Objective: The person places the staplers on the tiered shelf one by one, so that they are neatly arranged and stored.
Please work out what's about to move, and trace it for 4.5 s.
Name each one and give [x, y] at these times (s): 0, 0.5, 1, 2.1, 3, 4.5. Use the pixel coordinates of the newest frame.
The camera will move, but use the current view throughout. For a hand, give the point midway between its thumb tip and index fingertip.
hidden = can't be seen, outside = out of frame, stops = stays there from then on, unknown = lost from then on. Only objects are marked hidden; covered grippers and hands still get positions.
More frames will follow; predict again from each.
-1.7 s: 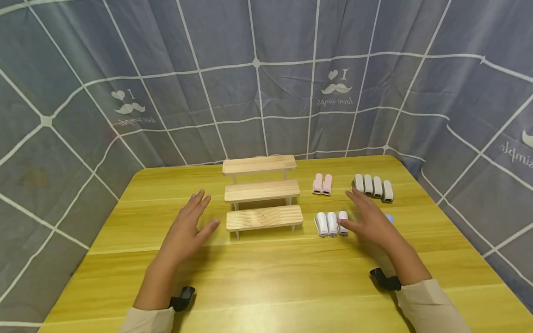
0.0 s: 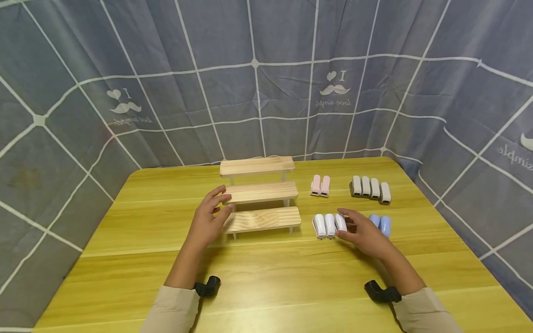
white mini stapler: [341, 223] [341, 223] [341, 224] [340, 225] [335, 212] [264, 170]
left hand: [229, 202] [229, 217] [232, 226] stops
right hand: [335, 221] [335, 223] [337, 224] [337, 224] [331, 210] [260, 169]

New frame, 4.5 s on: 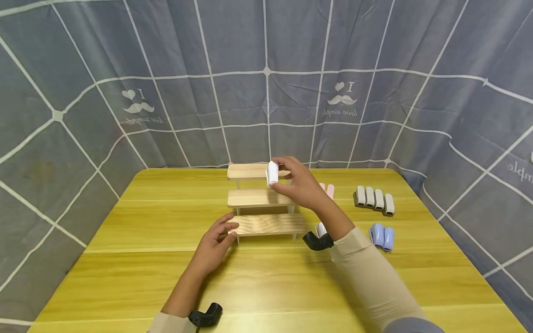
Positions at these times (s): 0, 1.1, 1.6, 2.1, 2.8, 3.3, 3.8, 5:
white mini stapler: [272, 174] [242, 164] [236, 164] stops
right hand: [268, 173] [237, 161] [231, 162] [232, 163] [232, 163] [245, 158] [267, 170] [334, 219]

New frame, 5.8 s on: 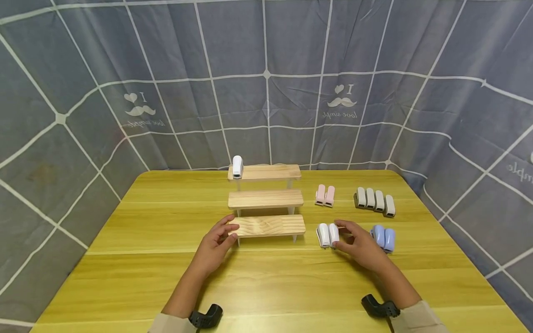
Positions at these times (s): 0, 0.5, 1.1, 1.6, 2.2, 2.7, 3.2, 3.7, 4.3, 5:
white mini stapler: [334, 235] [334, 234] [334, 235] [334, 235] [334, 232] [333, 223] [319, 206] [301, 194] [277, 177] [259, 166]
right hand: [332, 233] [331, 233] [331, 234] [331, 234] [332, 232] [329, 221] [316, 204] [297, 192] [273, 175] [255, 165]

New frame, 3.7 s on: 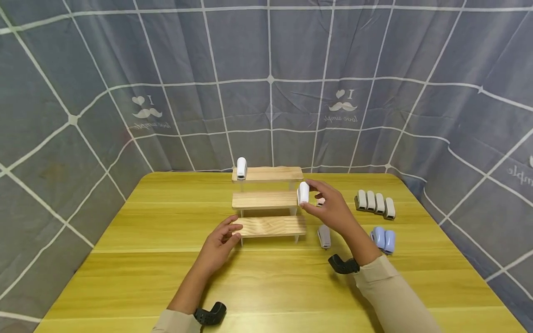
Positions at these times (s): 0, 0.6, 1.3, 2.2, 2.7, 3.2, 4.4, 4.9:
white mini stapler: [303, 194] [280, 177] [263, 167] [253, 167] stops
right hand: [300, 193] [277, 176] [259, 166] [248, 164] stops

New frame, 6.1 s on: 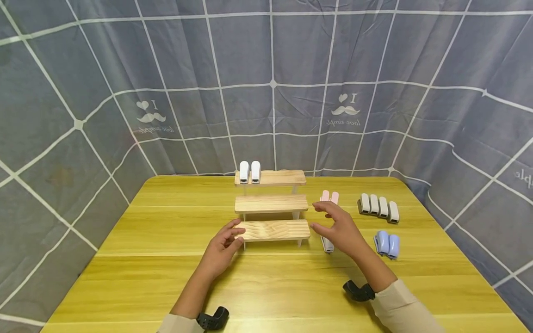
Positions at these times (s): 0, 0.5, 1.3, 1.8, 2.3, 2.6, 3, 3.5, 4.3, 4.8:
white mini stapler: [327, 244] [327, 244] [328, 240] [327, 240] [325, 238] [322, 233] [318, 225] [304, 210] [282, 183] [271, 173]
right hand: [308, 215] [322, 232] [325, 239] [324, 238] [322, 238] [320, 232] [315, 224] [300, 210] [277, 183] [267, 172]

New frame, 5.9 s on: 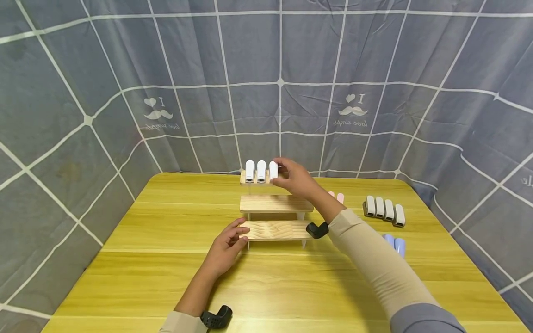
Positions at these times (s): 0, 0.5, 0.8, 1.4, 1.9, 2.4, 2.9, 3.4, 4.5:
right hand: [269, 170] [269, 171] [270, 170] [294, 172] [341, 186] [382, 216] [398, 238] [396, 247] [395, 248]

